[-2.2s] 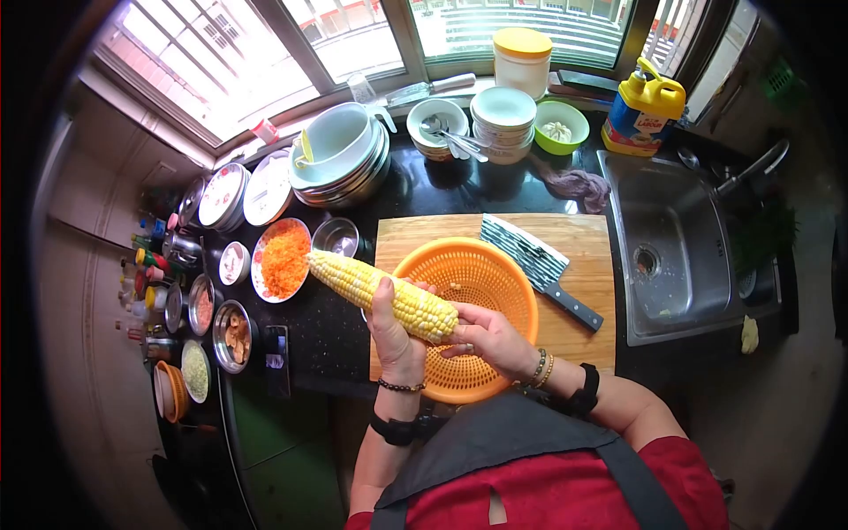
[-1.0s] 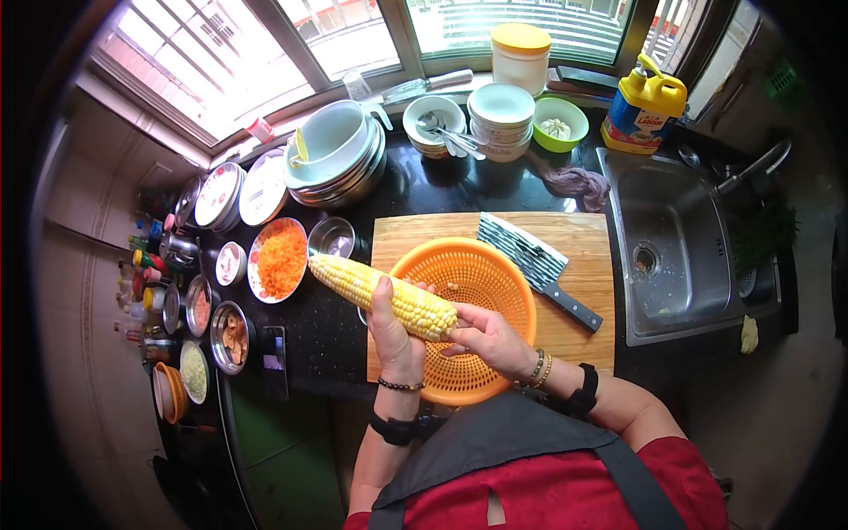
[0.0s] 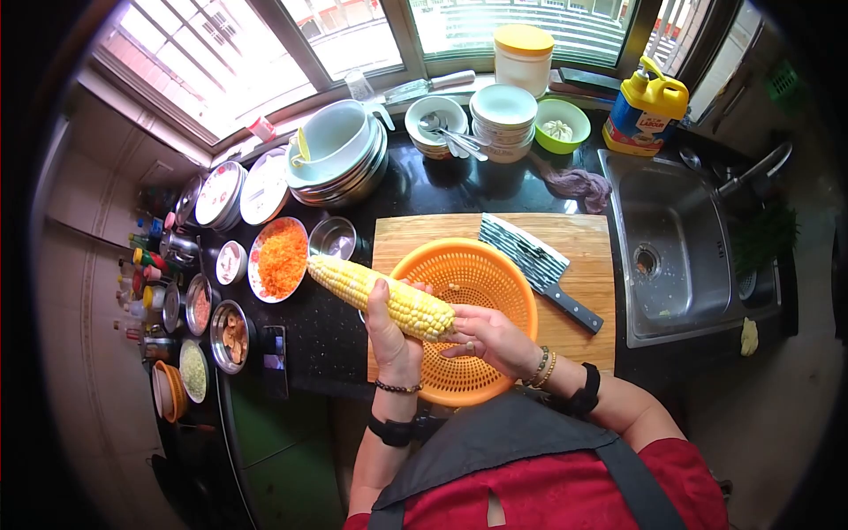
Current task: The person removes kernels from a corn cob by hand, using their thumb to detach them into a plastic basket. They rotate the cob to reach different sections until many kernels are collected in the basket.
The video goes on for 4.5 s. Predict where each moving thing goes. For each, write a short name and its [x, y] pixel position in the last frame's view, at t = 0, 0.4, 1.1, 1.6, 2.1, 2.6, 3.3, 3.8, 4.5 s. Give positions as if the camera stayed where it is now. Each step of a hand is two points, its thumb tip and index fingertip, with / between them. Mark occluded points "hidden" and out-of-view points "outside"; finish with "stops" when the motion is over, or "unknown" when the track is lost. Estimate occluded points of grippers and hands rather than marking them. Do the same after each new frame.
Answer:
yellow corn cob: [382, 297] [384, 297] [383, 302] [382, 301] [383, 301] [380, 304] [369, 305] [370, 323] [358, 327]
left hand: [378, 282]/[397, 281] [380, 284]/[400, 283] [376, 286]/[399, 284] [381, 287]/[397, 287] [379, 288]/[398, 287] [379, 288]/[393, 286] [386, 295]/[378, 288] [372, 308]/[379, 304] [354, 315]/[371, 309]
right hand: [457, 321]/[433, 314] [456, 325]/[432, 315] [447, 326]/[428, 314] [449, 330]/[428, 319] [449, 335]/[427, 322] [450, 332]/[435, 317] [453, 336]/[457, 329] [454, 354]/[457, 346] [459, 357]/[465, 350]

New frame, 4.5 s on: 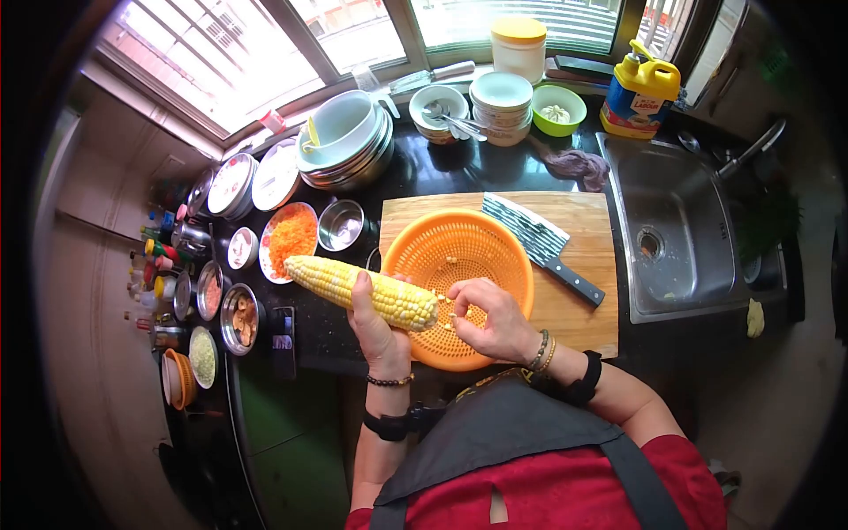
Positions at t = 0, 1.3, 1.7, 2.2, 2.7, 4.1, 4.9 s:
yellow corn cob: [363, 291] [376, 259] [374, 259] [373, 261] [378, 263] [370, 262] [365, 260]
left hand: [359, 277]/[377, 276] [356, 243]/[385, 238] [356, 243]/[380, 238] [358, 246]/[379, 241] [363, 247]/[390, 244] [353, 247]/[386, 246] [359, 249]/[378, 247]
right hand: [460, 318]/[466, 312] [440, 289]/[433, 284] [438, 291]/[430, 284] [442, 288]/[427, 284] [444, 294]/[428, 287] [439, 293]/[421, 287] [444, 304]/[447, 300]

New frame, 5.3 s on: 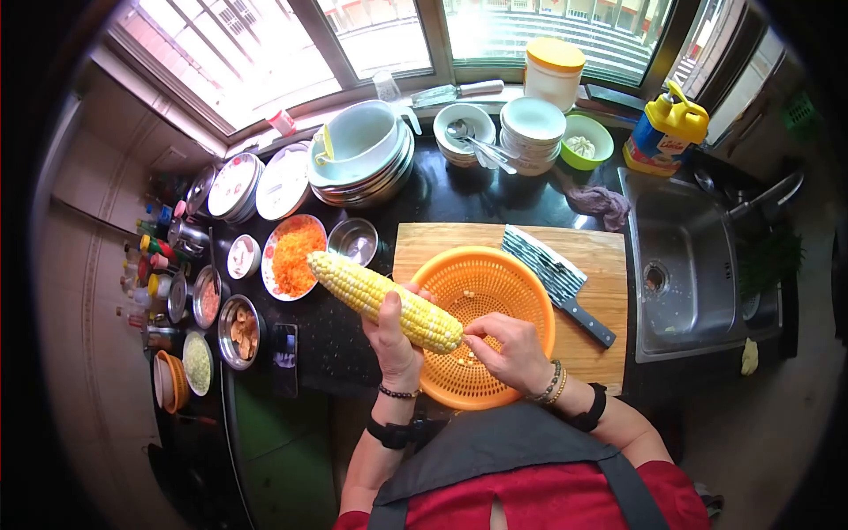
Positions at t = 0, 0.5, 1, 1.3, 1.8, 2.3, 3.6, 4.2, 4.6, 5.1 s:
yellow corn cob: [386, 301] [391, 303] [391, 301] [395, 300] [393, 307] [399, 312] [400, 320] [390, 322] stops
left hand: [391, 294]/[400, 287] [398, 300]/[408, 291] [399, 297]/[410, 288] [411, 300]/[414, 289] [407, 307]/[413, 296] [405, 309]/[421, 299] [423, 325]/[415, 306] [408, 323]/[404, 307] [401, 319]/[401, 307] [383, 308]/[392, 299]
right hand: [471, 339]/[471, 335] [471, 339]/[475, 342] [476, 335]/[476, 338] [474, 337]/[476, 336] [472, 351]/[475, 353] [474, 354]/[476, 352] [474, 374]/[476, 375] [463, 377]/[466, 374] [470, 385]/[471, 383] [478, 360]/[469, 358]

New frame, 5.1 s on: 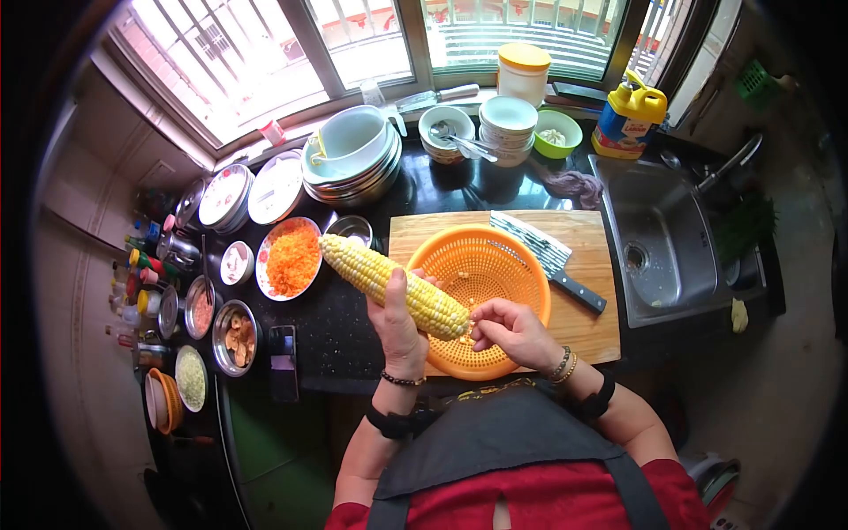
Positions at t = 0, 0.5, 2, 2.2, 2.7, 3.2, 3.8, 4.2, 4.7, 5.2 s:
yellow corn cob: [395, 286] [401, 283] [399, 284] [401, 285] [403, 276] stops
left hand: [391, 273]/[397, 269] [400, 268]/[400, 265] [393, 266]/[404, 267] [394, 265]/[402, 266] [399, 258]/[413, 260] [405, 259]/[409, 260] [398, 257]/[411, 261] [405, 256]/[408, 258] stops
right hand: [483, 322]/[474, 321] [678, 236]/[673, 232] [465, 318]/[450, 302] [468, 319]/[453, 300] [471, 301]/[454, 298] [472, 302]/[456, 303] [472, 307]/[453, 300] stops

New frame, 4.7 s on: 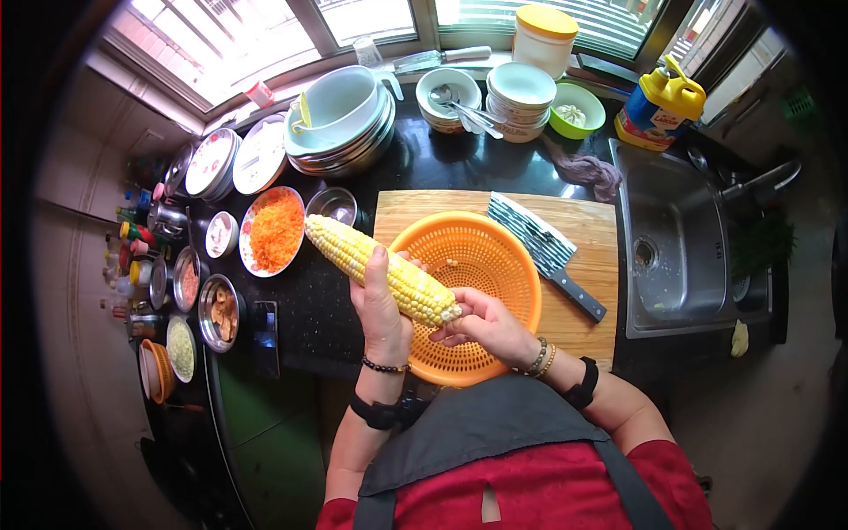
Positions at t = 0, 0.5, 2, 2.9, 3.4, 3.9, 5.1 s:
left hand: [377, 252]/[385, 250] [382, 249]/[381, 249] [387, 249]/[389, 250] [400, 248]/[393, 245] [385, 251]/[385, 249] stops

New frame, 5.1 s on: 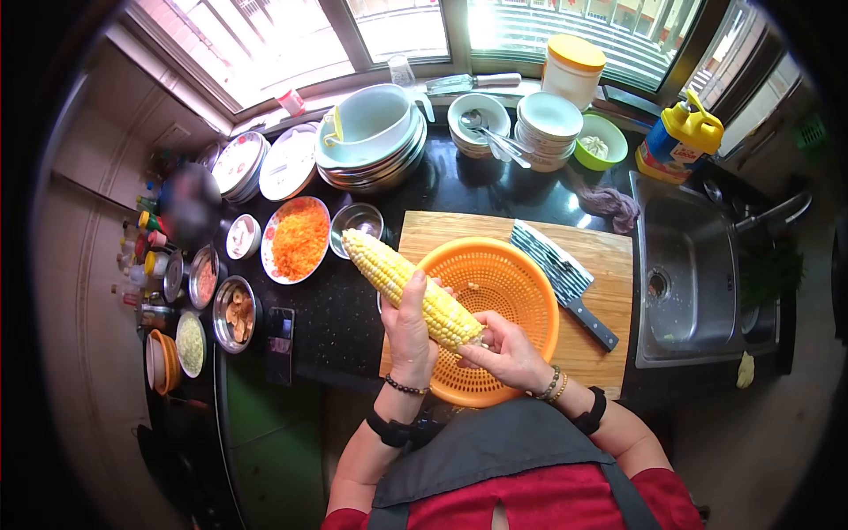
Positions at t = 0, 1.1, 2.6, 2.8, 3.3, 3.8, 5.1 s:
left hand: [416, 275]/[414, 272] [419, 272]/[417, 268] [393, 274]/[413, 273] stops

